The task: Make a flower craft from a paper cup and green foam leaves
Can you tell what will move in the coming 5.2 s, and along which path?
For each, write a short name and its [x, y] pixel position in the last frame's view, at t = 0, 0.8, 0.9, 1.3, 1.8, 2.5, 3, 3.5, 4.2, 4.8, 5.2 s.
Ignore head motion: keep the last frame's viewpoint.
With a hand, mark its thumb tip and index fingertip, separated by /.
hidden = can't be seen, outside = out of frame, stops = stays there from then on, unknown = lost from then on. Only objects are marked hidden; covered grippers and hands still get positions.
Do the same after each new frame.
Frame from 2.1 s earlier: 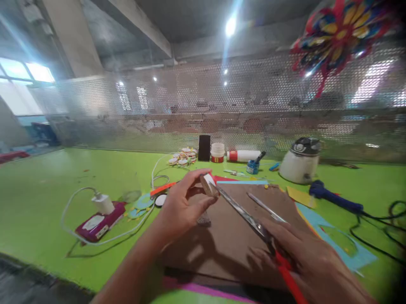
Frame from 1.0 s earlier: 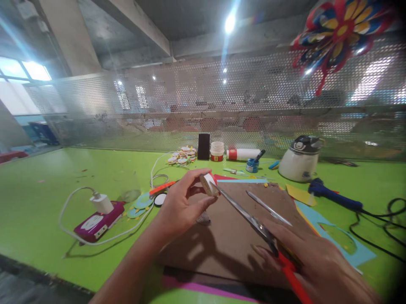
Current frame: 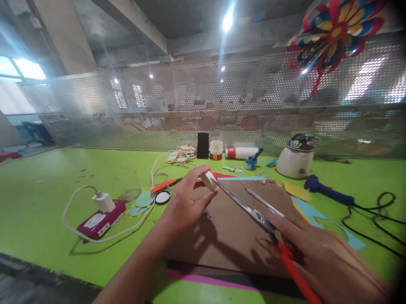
red and white paper cup base: [210, 181] [214, 182] [214, 181] [213, 181] [213, 181] [215, 183] [213, 184] [210, 186] [223, 190] [215, 192] [210, 191]
large red-handled scissors: [268, 228] [267, 230] [267, 231] [267, 231] [265, 232] [268, 234] [272, 243] [277, 233] [283, 221] [279, 227] [276, 224]
left hand: [216, 192]/[210, 167] [218, 195]/[215, 170] [219, 194]/[215, 170] [218, 193]/[213, 170] [219, 193]/[213, 169] [222, 196]/[216, 172] [219, 198]/[216, 173] [211, 196]/[215, 177] [230, 205]/[225, 176] [216, 196]/[220, 180] [202, 176]/[222, 187]

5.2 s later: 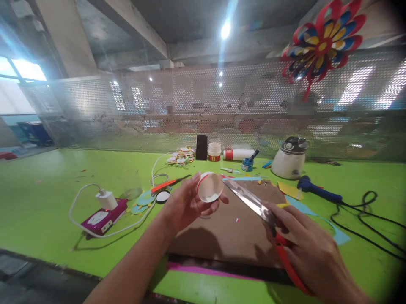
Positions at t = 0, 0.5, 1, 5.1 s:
red and white paper cup base: [209, 187] [210, 185] [211, 193] [222, 205]
large red-handled scissors: [269, 218] [266, 216] [274, 209] [278, 220]
left hand: [202, 173]/[220, 184] [205, 171]/[215, 178] [207, 175]/[221, 187] [217, 188]/[232, 199]
right hand: [281, 230]/[264, 204] [277, 226]/[261, 204] [280, 216]/[261, 197] [274, 227]/[265, 219]

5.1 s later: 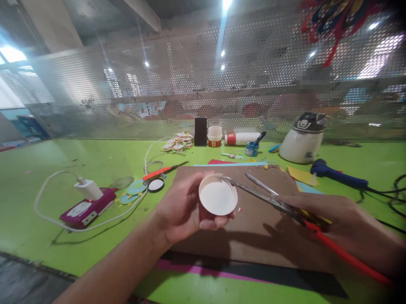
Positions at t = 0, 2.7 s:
red and white paper cup base: [218, 195] [211, 176]
left hand: [213, 174]/[232, 187] [223, 183]/[218, 168]
right hand: [285, 219]/[274, 210] [311, 220]/[281, 201]

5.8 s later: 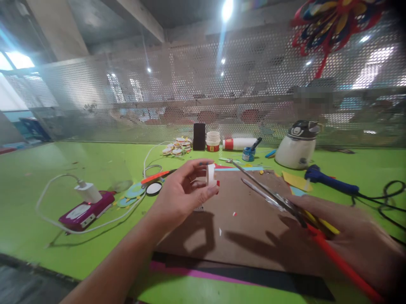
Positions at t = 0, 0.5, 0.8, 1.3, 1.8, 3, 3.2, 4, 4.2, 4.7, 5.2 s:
red and white paper cup base: [211, 177] [214, 178] [214, 179] [203, 173] [209, 176] [213, 182] [215, 183] stops
large red-handled scissors: [296, 213] [285, 218] [279, 222] [277, 225] [276, 224] [280, 226] [281, 227] [281, 227] [281, 227] [281, 227] hidden
left hand: [219, 188]/[213, 166] [219, 190]/[217, 165] [218, 187]/[217, 167] [218, 183]/[204, 162] [221, 189]/[209, 168] [224, 194]/[212, 174] [226, 196]/[214, 177] [227, 197]/[215, 180] stops

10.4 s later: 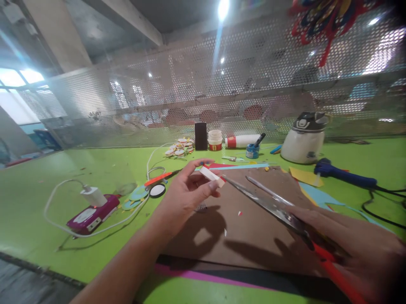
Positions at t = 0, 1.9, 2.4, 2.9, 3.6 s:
red and white paper cup base: [212, 177] [220, 184] stops
large red-handled scissors: [296, 224] [291, 231] stops
left hand: [222, 183]/[215, 165] [234, 195]/[225, 172] [234, 195]/[225, 172] [234, 196]/[225, 172] [231, 195]/[227, 171]
right hand: [299, 241]/[284, 218] [308, 247]/[277, 220] [306, 249]/[280, 222] [310, 247]/[280, 223] [303, 247]/[279, 222]

